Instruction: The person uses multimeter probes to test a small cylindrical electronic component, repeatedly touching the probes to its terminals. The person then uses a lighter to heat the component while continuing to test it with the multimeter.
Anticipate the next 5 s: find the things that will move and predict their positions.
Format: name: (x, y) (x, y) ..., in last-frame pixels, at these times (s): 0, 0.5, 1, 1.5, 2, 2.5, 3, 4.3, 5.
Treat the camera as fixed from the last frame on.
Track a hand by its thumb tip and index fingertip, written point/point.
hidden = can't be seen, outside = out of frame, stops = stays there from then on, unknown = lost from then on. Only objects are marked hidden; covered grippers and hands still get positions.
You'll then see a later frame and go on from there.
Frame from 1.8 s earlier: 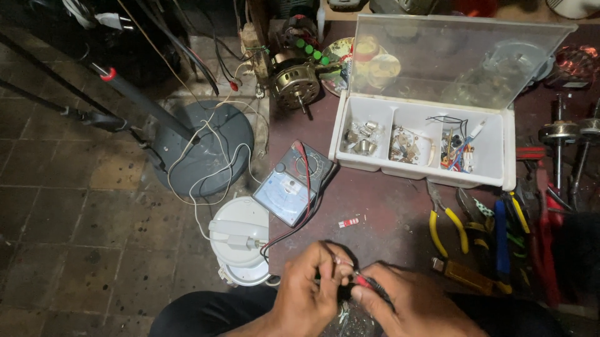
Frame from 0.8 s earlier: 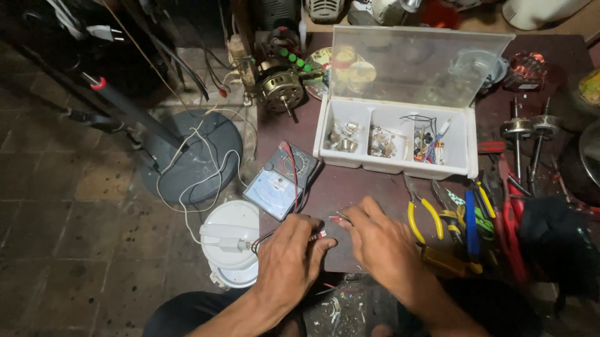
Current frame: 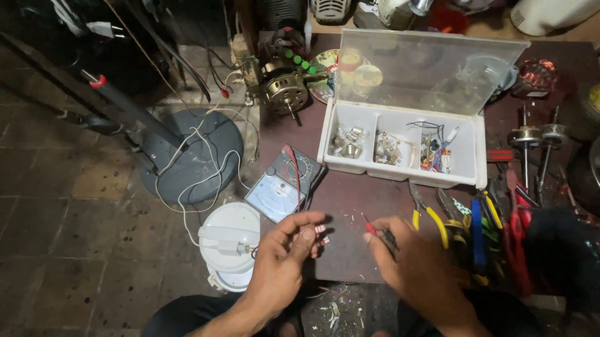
red multimeter probe: (371, 229) (347, 252) (361, 264) (367, 264) (373, 264) (379, 263) (375, 263) (340, 257) (367, 259)
black multimeter probe: (388, 241) (373, 266) (374, 264) (376, 261) (377, 259) hidden hidden (360, 276) (350, 285)
small red-and-white cylindrical component: (321, 228) (328, 236) (320, 238) (326, 251) (337, 262) (337, 262) (335, 260) (323, 257) (325, 254)
left hand: (314, 230)/(323, 217) (331, 248)/(334, 223) (328, 243)/(328, 233) (327, 254)/(320, 250) (336, 258)/(330, 258) (337, 259)/(328, 258) (331, 257)/(322, 256) (321, 250)/(312, 252) (325, 255)/(318, 249)
right hand: (369, 241)/(374, 233) (346, 261)/(338, 243) (347, 265)/(341, 246) (351, 271)/(340, 250) (365, 273)/(342, 256) (366, 273)/(342, 254) (363, 275)/(340, 255) (337, 270)/(333, 265) (361, 272)/(341, 250)

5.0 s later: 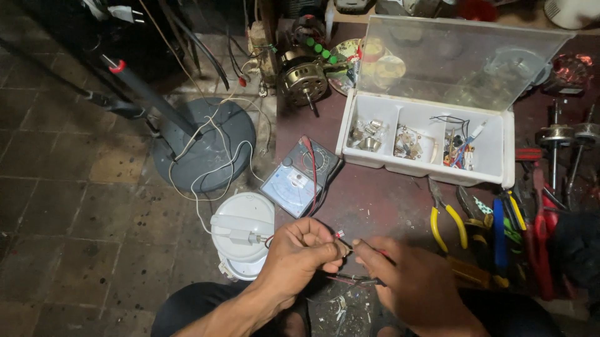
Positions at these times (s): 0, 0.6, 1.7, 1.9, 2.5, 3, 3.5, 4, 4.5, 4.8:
red multimeter probe: (383, 255) (378, 252) (377, 251) (377, 251) (378, 249) (378, 249) (367, 246) stops
black multimeter probe: (366, 280) hidden (388, 262) (388, 262) (389, 260) (389, 260) (388, 260) stops
left hand: (341, 249)/(334, 243) (347, 256)/(347, 246) (348, 251)/(339, 246) (349, 250)/(341, 247) (350, 249)/(338, 244) (347, 249)/(340, 245) (344, 248)/(338, 244) (347, 248)/(340, 244) (350, 252)/(342, 249) (351, 253)/(342, 249)
right hand: (377, 267)/(357, 244) (368, 278)/(361, 250) (375, 265)/(358, 248) (378, 260)/(359, 248) (382, 257)/(359, 244) (382, 262)/(360, 244) (381, 269)/(383, 257) (378, 270)/(364, 253) (376, 265)/(371, 264) (375, 268)/(368, 261)

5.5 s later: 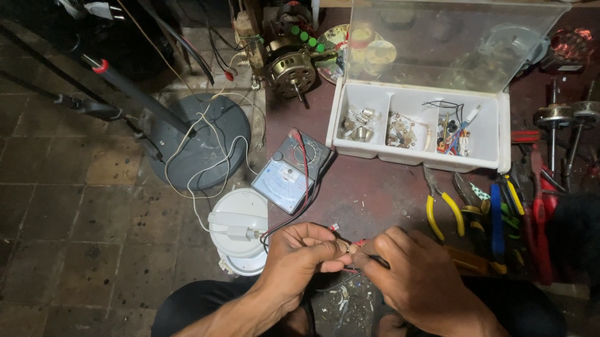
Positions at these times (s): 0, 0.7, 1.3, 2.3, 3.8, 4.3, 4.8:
right hand: (361, 263)/(361, 259) (359, 269)/(363, 263) (358, 265)/(366, 266) (379, 262)/(375, 265) (366, 262)/(346, 254) (362, 261)/(348, 254) (389, 256)/(364, 243)

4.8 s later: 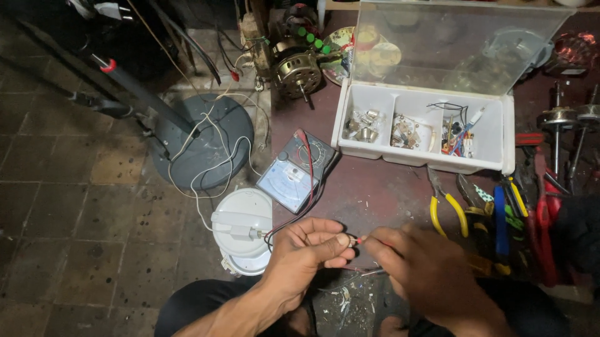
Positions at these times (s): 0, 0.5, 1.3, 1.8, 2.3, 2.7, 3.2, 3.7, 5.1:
red multimeter probe: (363, 239) (377, 240) (478, 193) (417, 238) (420, 217) (360, 226) (481, 209) (392, 227) (388, 237)
black multimeter probe: hidden hidden (545, 222) (472, 242) (466, 229) (399, 238) (402, 260) (406, 279) (398, 282)
small red-and-white cylindrical component: (349, 241) (345, 248) (289, 223) hidden hidden hidden (353, 256) (356, 262) (343, 249)
left hand: (347, 240)/(343, 232) (345, 253)/(347, 241) (291, 231)/(290, 211) (331, 269)/(328, 269) (305, 257)/(300, 252) (247, 255)/(262, 235) (363, 266)/(358, 253) (367, 271)/(364, 264) (347, 262)/(346, 249)
right hand: (392, 256)/(368, 243) (379, 261)/(362, 244) (490, 196)/(486, 171) (425, 237)/(402, 221) (437, 212)/(420, 200) (371, 226)/(355, 217) (488, 227)/(461, 213) (400, 259)/(365, 246) (414, 270)/(364, 237)

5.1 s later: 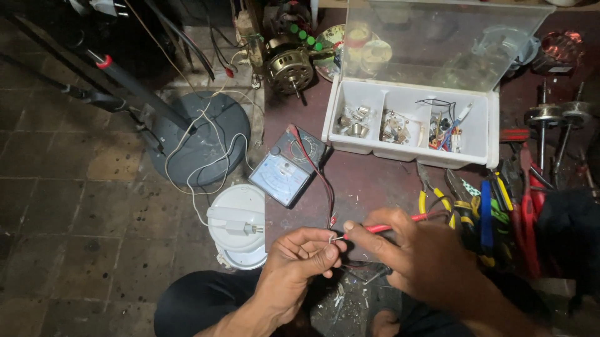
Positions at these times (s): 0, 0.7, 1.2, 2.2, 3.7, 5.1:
red multimeter probe: (377, 228) (344, 231) (349, 229) hidden hidden hidden
black multimeter probe: (386, 271) (376, 254) (383, 235) (429, 223) (399, 234) (417, 231)
small red-and-white cylindrical component: (333, 240) (320, 233) (339, 228) hidden (334, 254) (363, 265)
left hand: (337, 252)/(336, 240) (329, 241)/(321, 235) (345, 237)/(339, 238) (389, 239)/(386, 227) (330, 262)/(345, 252) (358, 268)/(373, 268)
right hand: (402, 260)/(354, 228) (390, 258)/(346, 228) (356, 232)/(343, 226) (390, 224)/(386, 231) (408, 234)/(398, 230) (397, 258)/(378, 253)

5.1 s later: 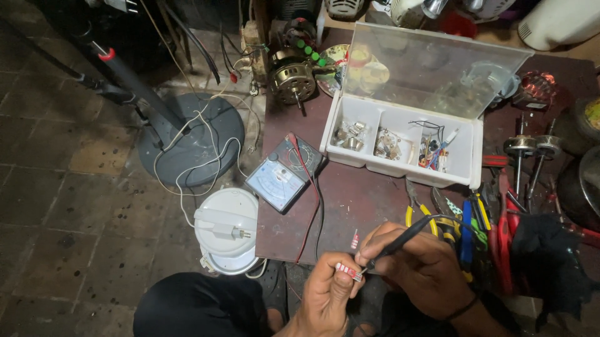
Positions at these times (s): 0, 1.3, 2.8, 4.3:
small red-and-white cylindrical component: (348, 271) (347, 268) (338, 254) (331, 254)
left hand: (344, 273)/(357, 275) (344, 274)/(358, 273) (336, 264)/(346, 244) (325, 260)/(345, 245)
right hand: (382, 264)/(364, 259) (373, 265)/(366, 255) (355, 257)/(351, 265) (348, 260)/(342, 259)

